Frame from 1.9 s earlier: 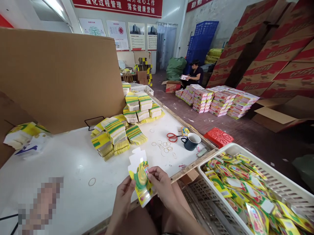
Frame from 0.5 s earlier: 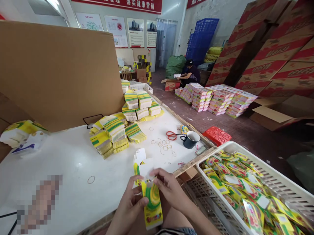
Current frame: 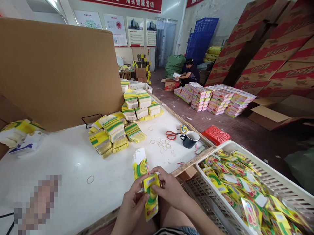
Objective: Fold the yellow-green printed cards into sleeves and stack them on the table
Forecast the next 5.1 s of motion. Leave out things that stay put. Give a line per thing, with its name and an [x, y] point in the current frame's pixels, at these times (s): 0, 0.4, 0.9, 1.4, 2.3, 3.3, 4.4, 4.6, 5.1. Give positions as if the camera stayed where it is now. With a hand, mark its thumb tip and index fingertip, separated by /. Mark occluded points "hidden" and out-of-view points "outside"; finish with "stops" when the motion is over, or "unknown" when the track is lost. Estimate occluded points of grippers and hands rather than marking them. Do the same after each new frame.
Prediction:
yellow-green printed card sleeve: [151, 195] [149, 195] [200, 168] hidden hidden hidden hidden hidden hidden
yellow-green printed card sleeve: [141, 164] [141, 164] [141, 164] [140, 169] [138, 179] [143, 186] [148, 199] stops
left hand: [149, 192]/[150, 175] [149, 190]/[148, 174] [150, 184]/[147, 171] [145, 187]/[144, 172] [133, 177]/[138, 169] [140, 187]/[134, 168] [147, 194]/[150, 178] [147, 193]/[148, 175] [149, 192]/[147, 176]
right hand: [156, 187]/[150, 175] [154, 184]/[150, 173] [189, 163]/[188, 160] [150, 179]/[145, 173] [144, 177]/[146, 174] [149, 184]/[150, 166] [154, 185]/[150, 174] [153, 186]/[149, 174] [154, 177]/[150, 176]

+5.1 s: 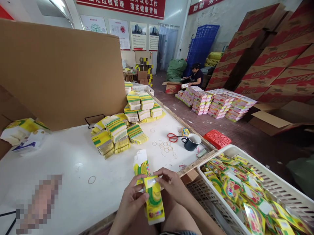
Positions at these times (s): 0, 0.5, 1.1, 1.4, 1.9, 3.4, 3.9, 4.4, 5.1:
yellow-green printed card sleeve: [141, 166] [141, 166] [142, 171] [140, 181] [147, 185] [158, 206] [156, 201] [155, 199] [192, 168]
left hand: [152, 193]/[150, 177] [145, 184]/[145, 173] [139, 183]/[138, 172] [134, 179]/[139, 173] [141, 183]/[145, 174] [151, 201]/[150, 176] [153, 196]/[152, 176] [154, 195]/[153, 175] [152, 183]/[150, 169]
right hand: [157, 178]/[153, 177] [177, 167]/[175, 163] [148, 173]/[146, 171] [148, 175]/[148, 176] [148, 184]/[147, 180] [159, 180]/[154, 171] [157, 190]/[153, 176] [156, 191]/[153, 176] [191, 168]/[187, 162]

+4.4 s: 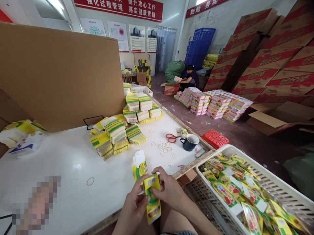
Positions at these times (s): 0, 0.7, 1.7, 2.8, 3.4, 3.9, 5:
yellow-green printed card sleeve: [153, 198] [191, 168] hidden hidden hidden hidden hidden
yellow-green printed card sleeve: [140, 167] [140, 167] [141, 176] [146, 186] [151, 200] [150, 196] [157, 198]
left hand: [153, 195]/[152, 176] [150, 184]/[149, 170] [137, 179]/[139, 174] [142, 187]/[136, 169] [147, 194]/[147, 176] [149, 191]/[149, 175] [154, 191]/[152, 176]
right hand: [155, 191]/[151, 176] [189, 168]/[184, 162] [149, 174]/[149, 176] [151, 185]/[150, 168] [156, 177]/[150, 175] [154, 186]/[151, 175] [156, 179]/[152, 176]

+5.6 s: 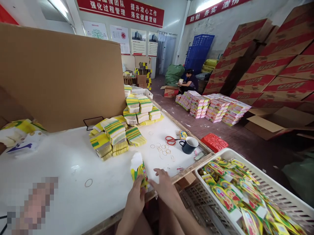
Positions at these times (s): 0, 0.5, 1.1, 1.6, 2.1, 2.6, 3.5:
yellow-green printed card sleeve: [139, 171] [140, 175] [147, 173] [141, 190] [143, 188] [148, 207] [146, 202]
left hand: [145, 189]/[144, 176] [130, 181]/[130, 176] [136, 180]/[139, 176] [138, 188]/[145, 178] [140, 184]/[132, 170] [144, 201]/[138, 175] [145, 195]/[146, 178]
right hand: [156, 179]/[155, 172] [149, 178]/[148, 177] [155, 174]/[156, 172] [147, 183]/[145, 183] [148, 185]/[148, 175] [152, 183]/[150, 185] [151, 189]/[147, 176]

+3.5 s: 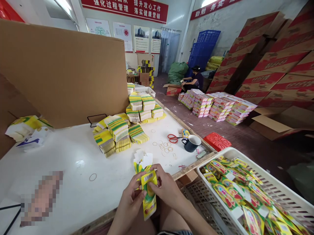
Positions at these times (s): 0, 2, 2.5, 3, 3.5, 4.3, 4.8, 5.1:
small bunch of yellow-green cards: [143, 163] hidden [136, 183] [142, 168] [141, 172] hidden hidden hidden
yellow-green printed card sleeve: hidden hidden hidden hidden [141, 167] [141, 167] [141, 174] [143, 181]
rubber band: hidden [155, 188] [179, 148] [177, 155] stops
right hand: [154, 183]/[150, 171] [156, 186]/[158, 192] [179, 146]/[180, 149] [168, 162]/[166, 164] [149, 174]/[147, 167] [149, 176]/[149, 170] [148, 170]/[147, 173] [148, 176]/[150, 179]

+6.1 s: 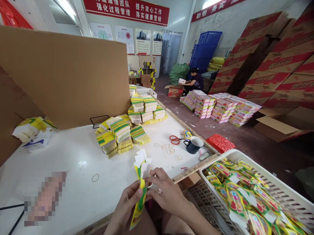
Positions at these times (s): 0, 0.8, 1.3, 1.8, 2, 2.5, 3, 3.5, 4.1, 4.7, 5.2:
yellow-green printed card sleeve: [140, 196] [149, 185] [153, 202] [155, 206] [155, 204] [152, 200] [152, 197] [218, 171] hidden hidden hidden
yellow-green printed card sleeve: hidden hidden [142, 165] [142, 165] [142, 165] [142, 165] [142, 165] [142, 165] [142, 169] [145, 172] [145, 175]
right hand: [150, 192]/[142, 183] [154, 181]/[154, 172] [156, 185]/[150, 185] [157, 185]/[158, 192] [158, 180]/[155, 172] [157, 191]/[153, 178] [157, 186]/[154, 174] [207, 167]/[207, 163] [149, 172]/[149, 169] [151, 168]/[151, 171] [149, 172]/[151, 173]

